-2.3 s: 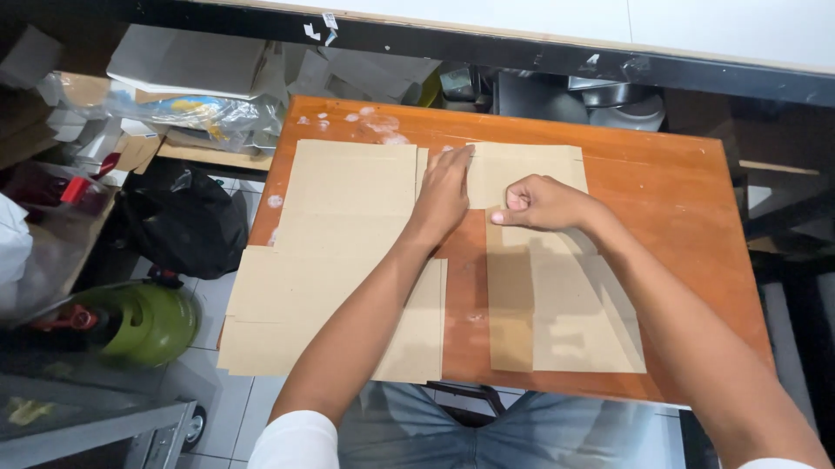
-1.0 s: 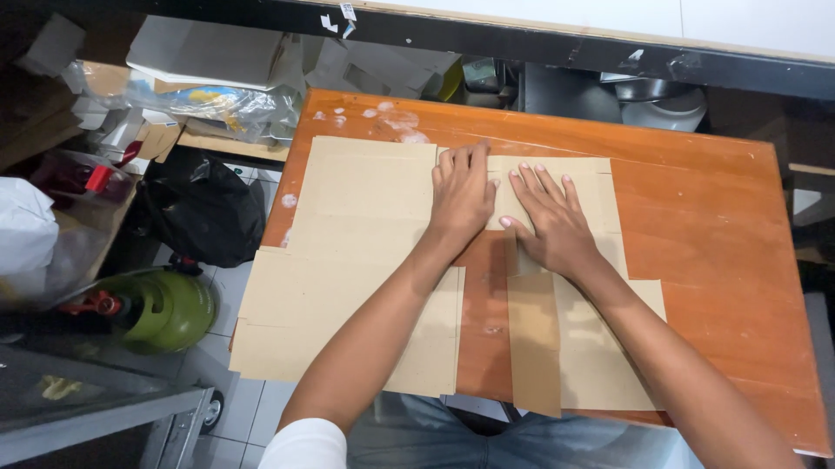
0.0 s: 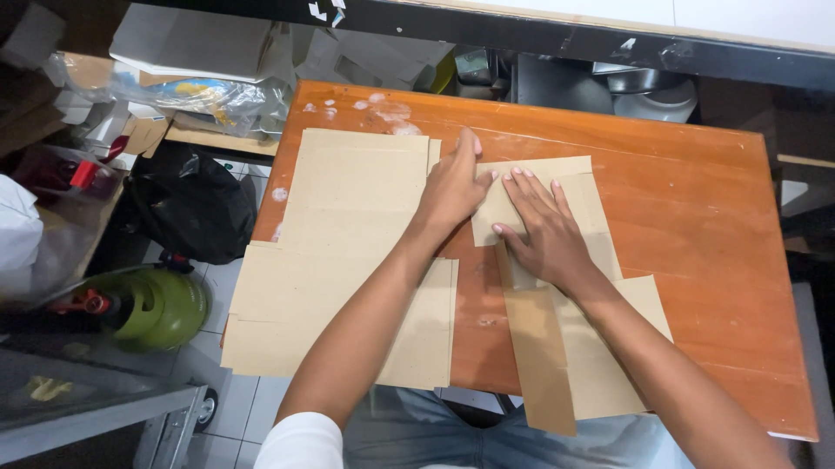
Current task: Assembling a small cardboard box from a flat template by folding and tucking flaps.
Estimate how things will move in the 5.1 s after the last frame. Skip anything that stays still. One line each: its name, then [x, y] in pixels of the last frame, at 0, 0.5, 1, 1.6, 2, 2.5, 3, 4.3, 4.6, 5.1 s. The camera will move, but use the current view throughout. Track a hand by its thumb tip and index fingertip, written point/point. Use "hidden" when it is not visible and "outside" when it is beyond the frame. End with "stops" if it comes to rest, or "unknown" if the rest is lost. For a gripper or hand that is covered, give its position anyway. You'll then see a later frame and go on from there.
left hand: [494, 176]/[478, 156] [486, 191]/[465, 144] [513, 195]/[502, 174] [496, 173]/[506, 161] [488, 176]/[499, 150] [464, 246]/[465, 245] [548, 310]/[542, 243] [549, 302]/[528, 238] stops
right hand: [494, 228]/[504, 179] [498, 217]/[510, 175] [513, 214]/[514, 184] [496, 228]/[512, 241] [500, 233]/[515, 211] [496, 222]/[518, 204] [496, 214]/[517, 187] [497, 213]/[524, 175] [448, 185]/[469, 147] [477, 173]/[472, 164]

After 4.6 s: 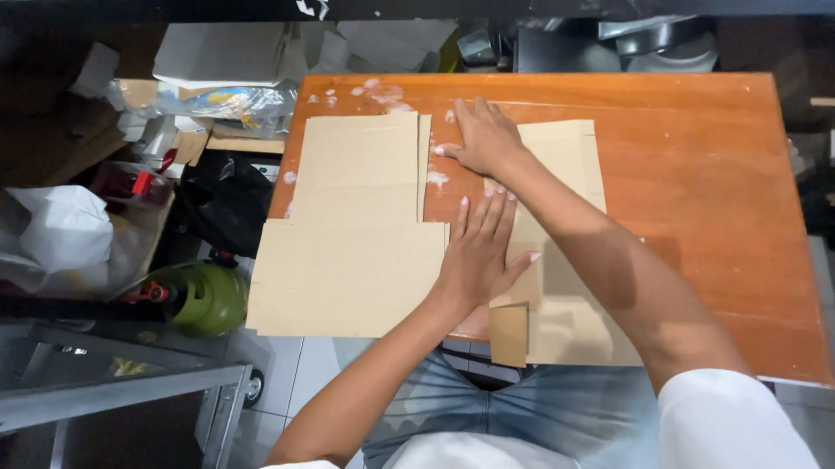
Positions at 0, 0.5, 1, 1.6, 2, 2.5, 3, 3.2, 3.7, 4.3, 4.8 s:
brown cardboard box template: [555, 237] [553, 241] [552, 239] [552, 240] [551, 240] [555, 242] [556, 231] [553, 238] [562, 237] [568, 231] [580, 234]
left hand: [537, 252]/[512, 196] [534, 250]/[510, 196] [523, 243]/[508, 193] [529, 240]/[510, 193] [528, 239]/[509, 194] [491, 161]/[494, 145] [503, 145]/[490, 120] [496, 147]/[492, 125] [501, 144]/[492, 141] [502, 139]/[496, 118] [562, 151]/[566, 119]
right hand: [440, 152]/[458, 114] [469, 139]/[464, 131] [480, 126]/[473, 130] [488, 140]/[490, 127] [490, 140]/[505, 118] [493, 139]/[518, 127] [564, 158]/[594, 108] [580, 134]/[594, 112] [575, 122]/[589, 115] [560, 136]/[554, 129] [575, 140]/[563, 128]

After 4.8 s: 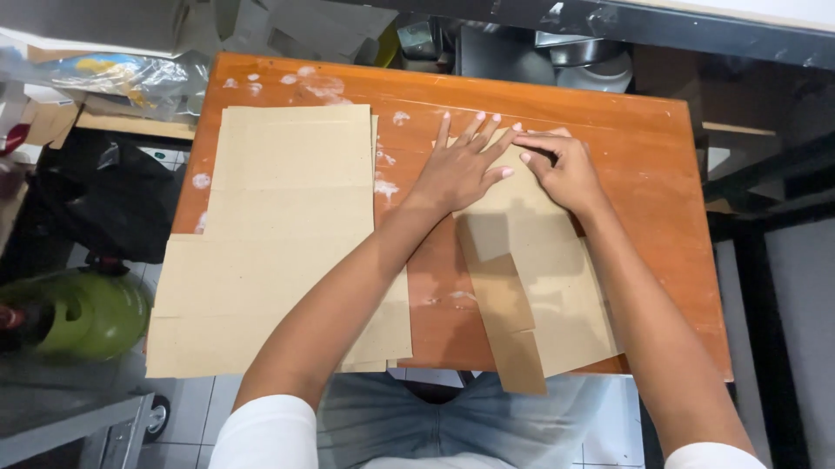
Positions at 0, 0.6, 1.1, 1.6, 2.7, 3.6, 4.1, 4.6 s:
brown cardboard box template: [528, 250] [519, 251] [519, 251] [515, 243] [511, 251] [516, 253] [514, 253] [505, 253]
left hand: [513, 167]/[516, 133] [510, 158]/[515, 132] [505, 166]/[515, 121] [481, 137]/[485, 122] [482, 160]/[497, 152] [510, 169]/[495, 155] [539, 203]/[543, 178] [519, 212]/[543, 189]
right hand: [524, 155]/[513, 142] [512, 157]/[517, 145] [521, 181]/[553, 162] [532, 166]/[545, 148] [490, 184]/[506, 149] [536, 227]/[535, 230] [527, 230]/[565, 222] [535, 228]/[553, 198]

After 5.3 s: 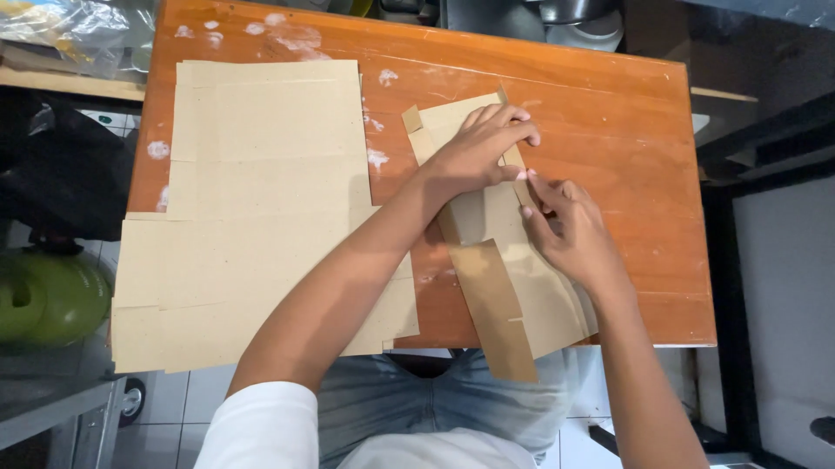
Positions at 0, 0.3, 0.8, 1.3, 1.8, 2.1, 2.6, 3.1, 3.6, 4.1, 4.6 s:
brown cardboard box template: [502, 232] [499, 232] [500, 228] [502, 231] [504, 225] [503, 221] [502, 219] [497, 214] stops
left hand: [524, 179]/[531, 149] [520, 175]/[529, 153] [516, 172]/[531, 151] [519, 207]/[521, 188] [519, 202]/[529, 183] [519, 201]/[531, 184] [517, 197]/[528, 188] [517, 189]/[534, 176] [525, 219]/[539, 193] [526, 221]/[533, 186] [527, 220]/[534, 187]
right hand: [525, 211]/[528, 181] [513, 220]/[525, 190] [543, 255]/[541, 224] [556, 265]/[607, 245] [567, 250]/[606, 226] [547, 256]/[603, 234] [554, 255]/[611, 229] [553, 251]/[561, 241] [559, 249]/[542, 237] [532, 241]/[539, 208] [567, 285]/[562, 263]

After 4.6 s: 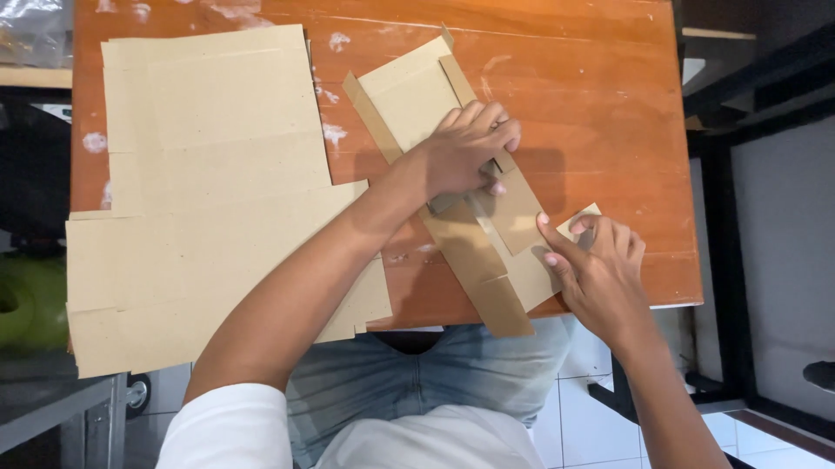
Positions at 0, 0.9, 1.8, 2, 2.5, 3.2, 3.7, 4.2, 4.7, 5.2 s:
brown cardboard box template: [467, 185] [486, 194] [453, 162] [452, 158] [455, 156] [466, 167] [469, 168] [461, 169] stops
left hand: [502, 189]/[506, 153] [536, 369]/[522, 265] [473, 303]/[488, 268] [474, 297]/[483, 270] [474, 288]/[481, 267] [475, 311]/[494, 267] [444, 319]/[468, 184] [399, 200]/[387, 188] [349, 197]/[377, 172] [404, 295]/[391, 254]
right hand: [546, 256]/[542, 232] [551, 257]/[615, 224] [490, 304]/[490, 278] [496, 288]/[505, 252] [490, 295]/[499, 260] [509, 327]/[518, 311] [506, 321]/[532, 179] [521, 265]/[525, 209] [518, 293]/[533, 202] [505, 285]/[532, 200]

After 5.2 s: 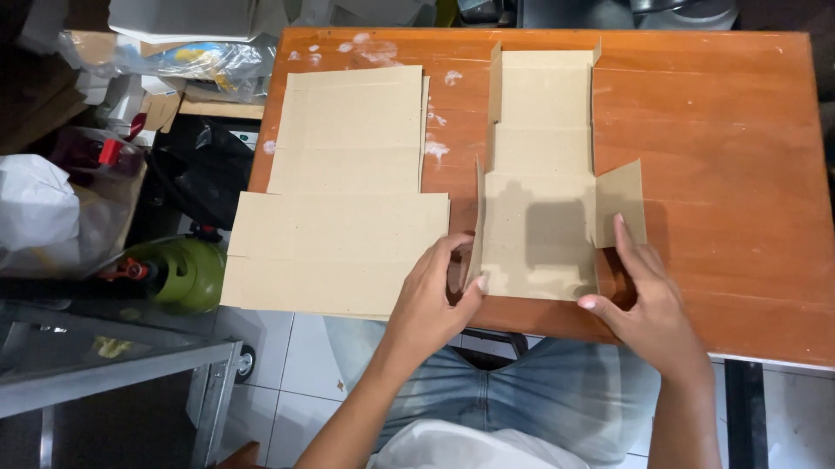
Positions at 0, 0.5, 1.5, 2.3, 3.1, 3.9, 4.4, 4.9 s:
brown cardboard box template: [541, 177] [535, 182] [536, 160] [540, 147] [559, 168] [552, 153] [550, 184] [539, 189]
left hand: [479, 281]/[472, 246] [520, 312]/[496, 275] [496, 227]/[479, 149] [485, 178]/[484, 124] [506, 168]/[494, 142] [473, 163]/[490, 144] [482, 169]/[493, 138] [480, 162]/[484, 124]
right hand: [580, 293]/[618, 216] [573, 290]/[611, 216] [600, 181]/[603, 141] [613, 187]/[589, 115] [584, 163]/[613, 157] [618, 167]/[596, 172] [607, 165]/[602, 139] [598, 173]/[587, 150]

